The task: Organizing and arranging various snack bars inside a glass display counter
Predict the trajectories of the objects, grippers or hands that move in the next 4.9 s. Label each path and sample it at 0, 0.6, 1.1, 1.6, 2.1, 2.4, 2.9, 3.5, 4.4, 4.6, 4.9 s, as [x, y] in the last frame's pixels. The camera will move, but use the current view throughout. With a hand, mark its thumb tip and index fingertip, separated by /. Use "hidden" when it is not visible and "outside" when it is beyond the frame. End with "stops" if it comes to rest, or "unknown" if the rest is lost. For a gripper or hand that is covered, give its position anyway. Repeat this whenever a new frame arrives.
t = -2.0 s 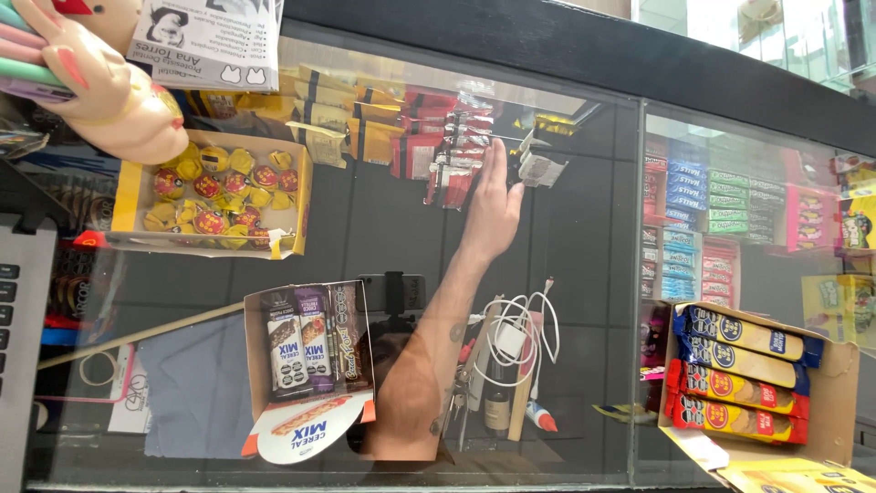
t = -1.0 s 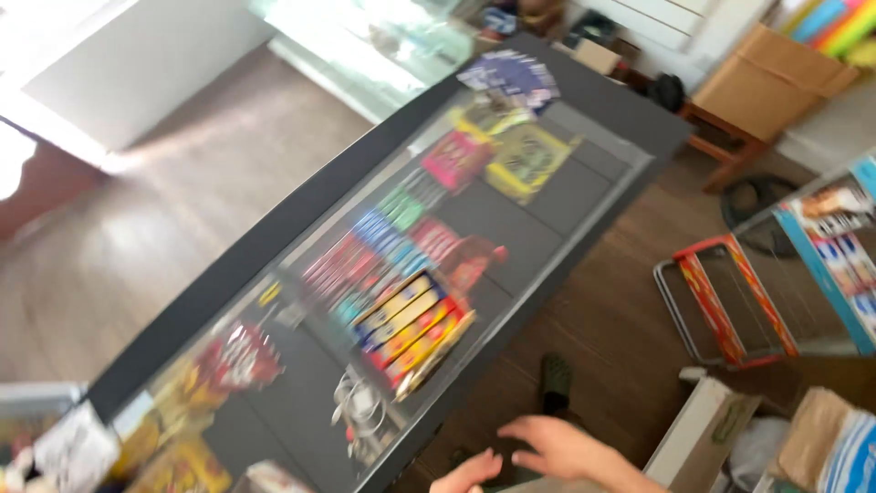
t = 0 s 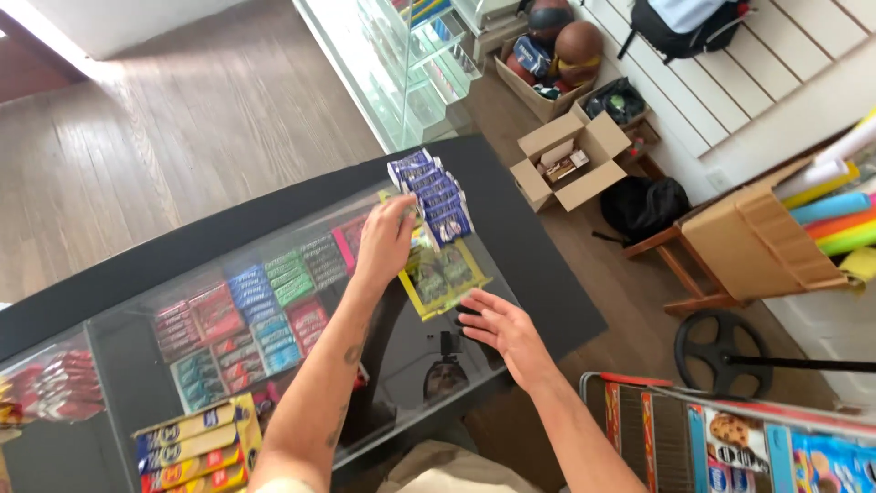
stack of blue and silver snack bars: [434, 196] [446, 197] [457, 212] [463, 231] [464, 238] [468, 239] [473, 263] [440, 407] outside outside outside
left hand: [413, 217]/[417, 199] [438, 165]/[424, 162] [442, 178]/[447, 189] [433, 202]/[443, 200] [440, 219]/[445, 213] [456, 213]/[451, 214] [460, 253]/[456, 223] [454, 442]/[387, 378] outside outside outside
right hand: [485, 311]/[474, 291] [472, 235]/[475, 227] [482, 231]/[474, 226] [483, 240]/[478, 243] [486, 238]/[479, 245] [488, 232]/[479, 244] [492, 252]/[479, 253] [460, 405]/[438, 342] outside outside outside

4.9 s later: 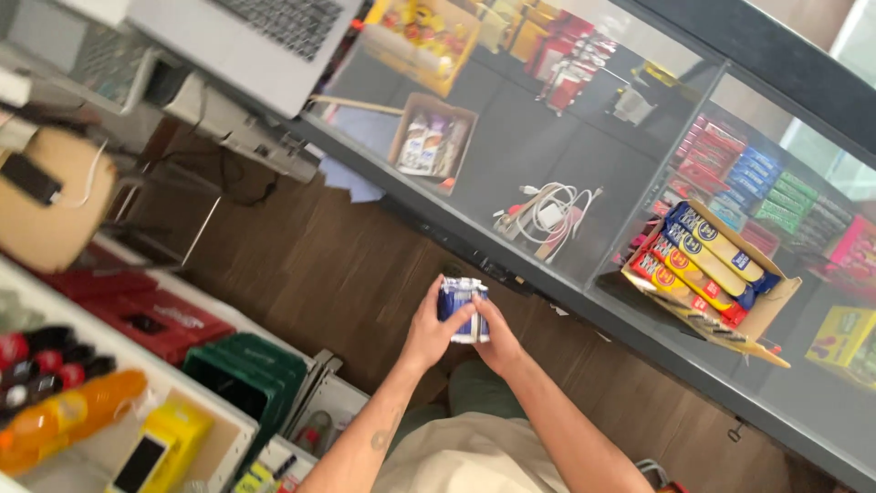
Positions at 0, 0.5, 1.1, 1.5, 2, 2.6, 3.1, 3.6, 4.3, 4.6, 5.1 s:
stack of blue and silver snack bars: [464, 308] [487, 239] [536, 157] [588, 119] [575, 131] [593, 106] [601, 87] stops
left hand: [476, 308]/[443, 274] [487, 251]/[481, 208] [529, 174]/[532, 119] [575, 136]/[587, 76] [556, 155]/[576, 90] [559, 126]/[606, 74] [566, 104]/[618, 56] [567, 117]/[588, 81] [577, 103]/[584, 79] [578, 105]/[576, 88] [547, 85]/[543, 70]
right hand: [472, 295]/[464, 288] [478, 259]/[504, 231] [525, 167]/[564, 137] [580, 121]/[599, 100] [566, 154]/[605, 109] [578, 127]/[620, 82] [585, 116]/[621, 81] [579, 125]/[611, 101] [585, 114]/[602, 102] [584, 110]/[597, 106] [593, 109]/[606, 105]

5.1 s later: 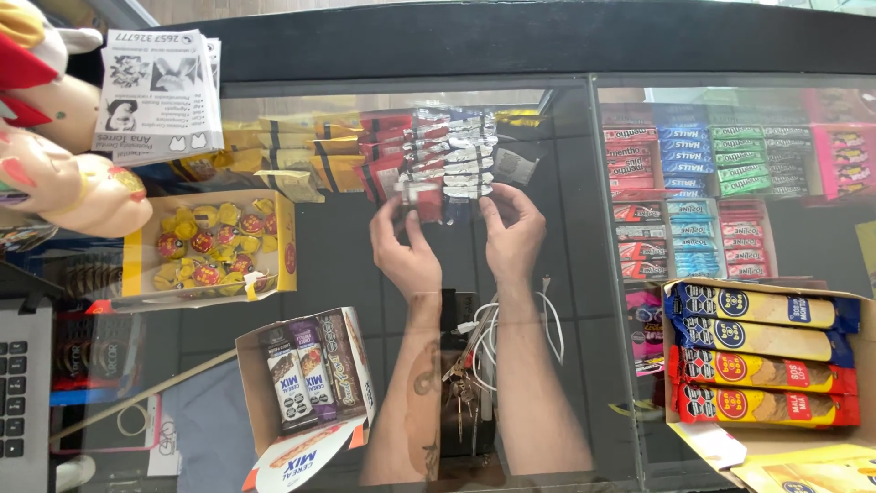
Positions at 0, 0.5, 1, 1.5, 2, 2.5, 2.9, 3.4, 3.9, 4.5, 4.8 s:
left hand: [413, 211]/[396, 199] [435, 212]/[397, 188] [446, 214]/[394, 183] [446, 218]/[390, 180] [447, 222]/[408, 189] [451, 217]/[404, 184] [449, 215]/[397, 182] [451, 210]/[405, 182] [450, 218]/[404, 187] [452, 247]/[403, 213] [460, 458]/[460, 411]
right hand: [483, 200]/[493, 185] [479, 199]/[493, 181] [473, 198]/[491, 186] [480, 203]/[490, 191] [465, 217]/[500, 170] [470, 216]/[499, 170] [479, 205]/[483, 158] [441, 188]/[459, 145] [477, 222]/[504, 192] [482, 255]/[496, 215] [464, 482]/[468, 446]

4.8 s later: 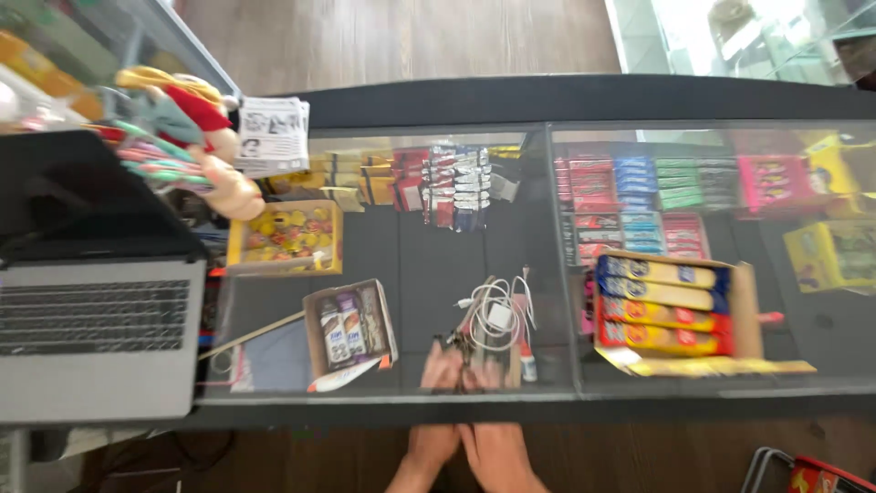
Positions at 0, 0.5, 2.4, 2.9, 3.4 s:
left hand: [457, 394]/[458, 357] outside outside outside outside
right hand: [460, 415]/[464, 392] outside unknown

